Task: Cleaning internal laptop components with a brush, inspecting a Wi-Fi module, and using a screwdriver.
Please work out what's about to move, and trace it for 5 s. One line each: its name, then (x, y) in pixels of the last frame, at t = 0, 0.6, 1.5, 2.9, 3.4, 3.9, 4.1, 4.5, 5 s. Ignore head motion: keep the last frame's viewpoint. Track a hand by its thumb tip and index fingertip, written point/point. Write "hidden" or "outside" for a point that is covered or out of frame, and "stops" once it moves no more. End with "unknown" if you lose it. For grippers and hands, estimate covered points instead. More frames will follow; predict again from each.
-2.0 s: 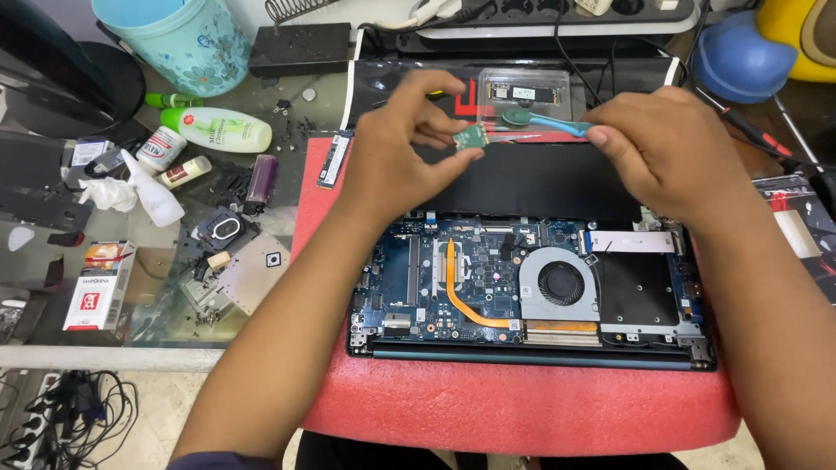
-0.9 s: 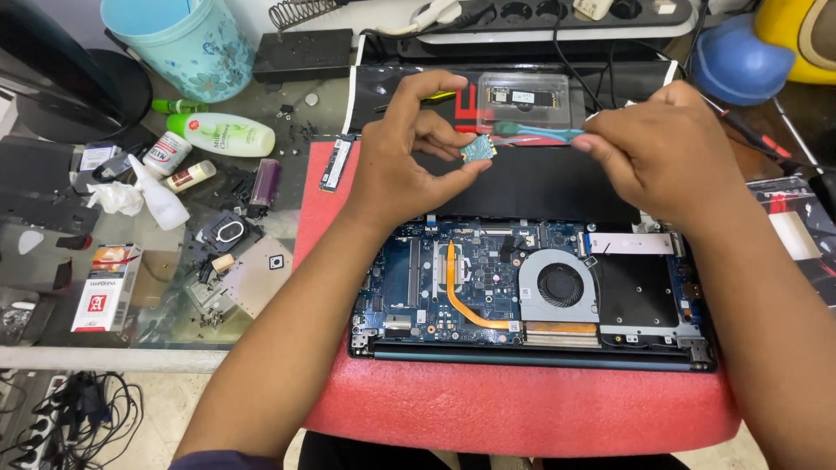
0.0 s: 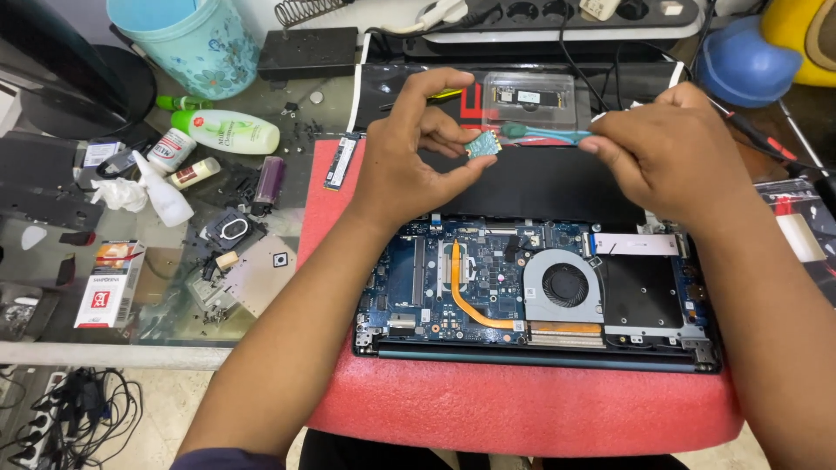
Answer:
blue toothbrush with green head: (575, 137) (573, 142) (555, 150) (555, 147) (547, 154) (557, 148) stops
right hand: (590, 144)/(600, 148) (587, 147)/(596, 142) (572, 159)/(576, 158) (569, 156)/(587, 164) (559, 165)/(562, 158) (567, 159)/(582, 158) (574, 157)/(587, 151) (567, 159)/(579, 154) (571, 155)/(582, 148)

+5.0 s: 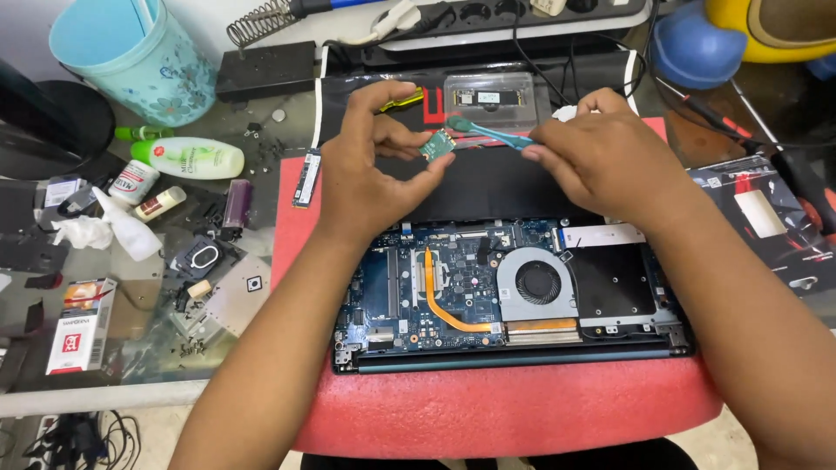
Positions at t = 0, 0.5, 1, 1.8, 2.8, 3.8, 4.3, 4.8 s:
blue toothbrush with green head: (521, 142) (517, 143) (513, 149) (542, 129) (525, 139) (519, 145) (518, 151) (525, 147)
right hand: (532, 152)/(542, 144) (527, 154)/(547, 154) (525, 161)/(542, 156) (555, 155)/(561, 146) (530, 149)/(554, 159) (527, 159)/(552, 162) (529, 165)/(554, 166) (535, 159)/(564, 165)

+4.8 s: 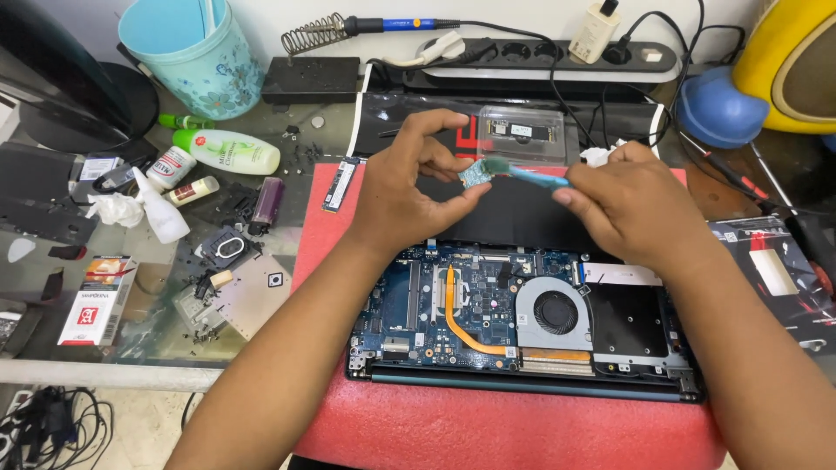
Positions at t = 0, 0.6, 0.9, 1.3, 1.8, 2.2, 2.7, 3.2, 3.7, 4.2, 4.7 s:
right hand: (564, 194)/(591, 203) (559, 200)/(590, 207) (562, 197)/(589, 205) (565, 190)/(592, 196) (560, 195)/(588, 203) (565, 188)/(587, 196) (561, 187)/(582, 198) (553, 197)/(569, 200) (559, 190)/(579, 202) stops

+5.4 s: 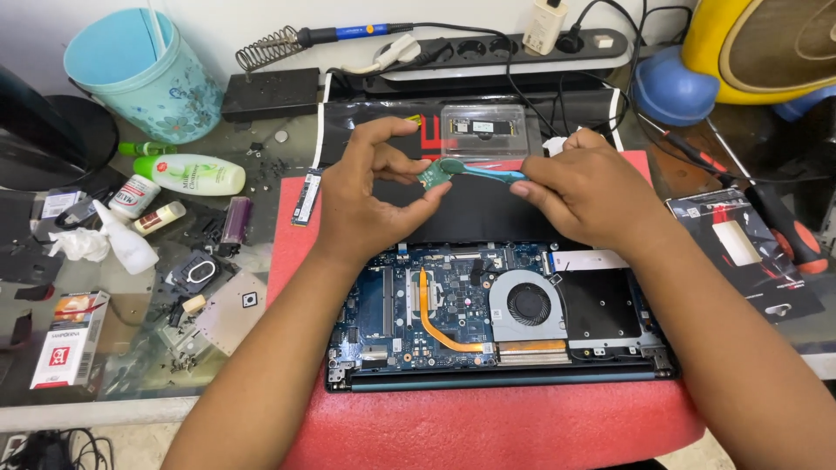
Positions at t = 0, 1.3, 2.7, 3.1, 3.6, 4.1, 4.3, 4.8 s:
small green Wi-Fi card: (432, 176) (434, 176) (417, 172) (425, 179) (443, 185) (453, 196) (460, 196) (521, 250)
blue toothbrush with green head: (512, 176) (515, 178) (538, 147) (523, 159) (495, 182) stops
left hand: (443, 186)/(410, 126) (430, 175)/(416, 134) (413, 178)/(406, 127) (422, 191)/(407, 123) (432, 189)/(422, 139) (438, 190)/(445, 168) (448, 196)/(454, 171) (416, 187)/(428, 136)
right hand: (517, 184)/(542, 195) (531, 185)/(552, 192) (549, 156)/(561, 147) (546, 151)/(550, 129) (511, 185)/(522, 175) (463, 217)/(502, 198) (471, 213)/(477, 195) (537, 267)/(549, 256)

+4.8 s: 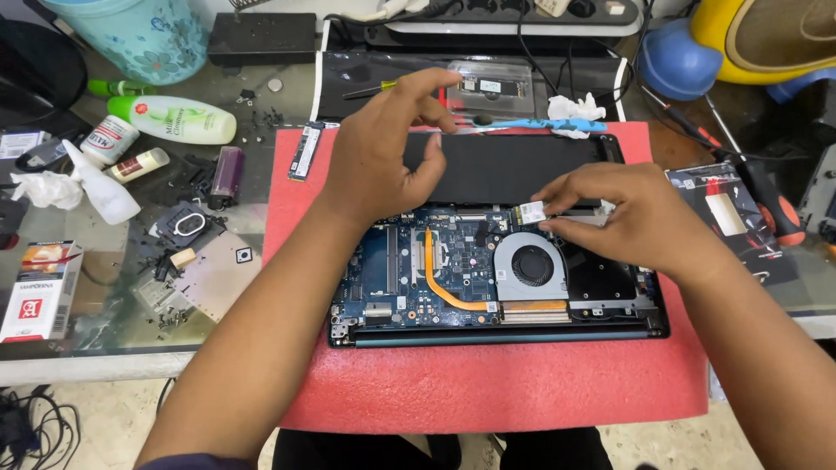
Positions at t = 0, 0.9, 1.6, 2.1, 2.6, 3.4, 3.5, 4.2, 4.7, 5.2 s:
right hand: (543, 230)/(557, 219) (549, 235)/(560, 226) (548, 234)/(549, 228) (543, 233)/(548, 227) (548, 230)/(545, 221) (551, 231)/(549, 229) (551, 231)/(548, 228) (553, 228)/(542, 228) (563, 233)/(544, 225) (566, 236)/(545, 223)

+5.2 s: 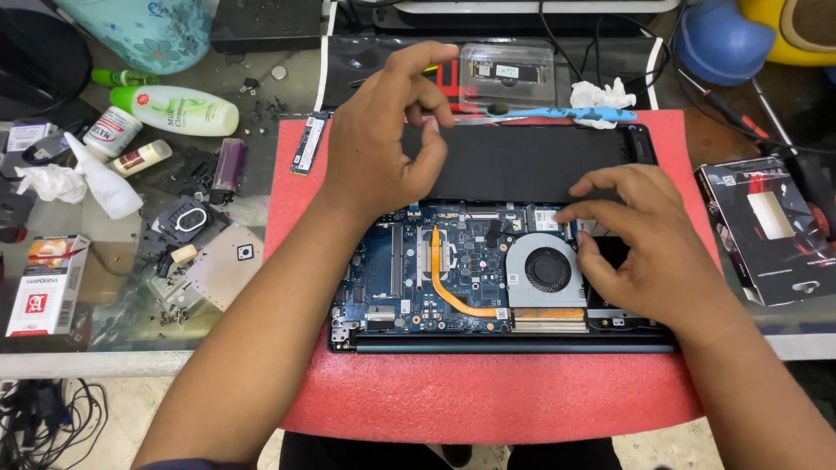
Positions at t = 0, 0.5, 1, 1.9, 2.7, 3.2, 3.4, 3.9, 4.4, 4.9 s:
yellow-handled screwdriver: (428, 69) (428, 69) (428, 69) (428, 69) (398, 72) (432, 26) (473, 82) (455, 109) (457, 111) (451, 106)
left hand: (427, 132)/(448, 59) (424, 133)/(446, 59) (424, 139)/(429, 143) (231, 124)/(240, 103) (289, 60)/(296, 19) (343, 57)/(325, 23) (362, 76)/(352, 20) (383, 105)/(381, 47) (388, 105)/(387, 60) (389, 101)/(389, 63)
right hand: (586, 236)/(563, 222) (583, 233)/(563, 221) (569, 245)/(562, 214) (564, 197)/(556, 170) (421, 80)/(418, 61) (458, 40)/(459, 32) (486, 83)/(486, 82) (467, 109)/(459, 95) (465, 113)/(456, 101) (450, 110)/(462, 99)

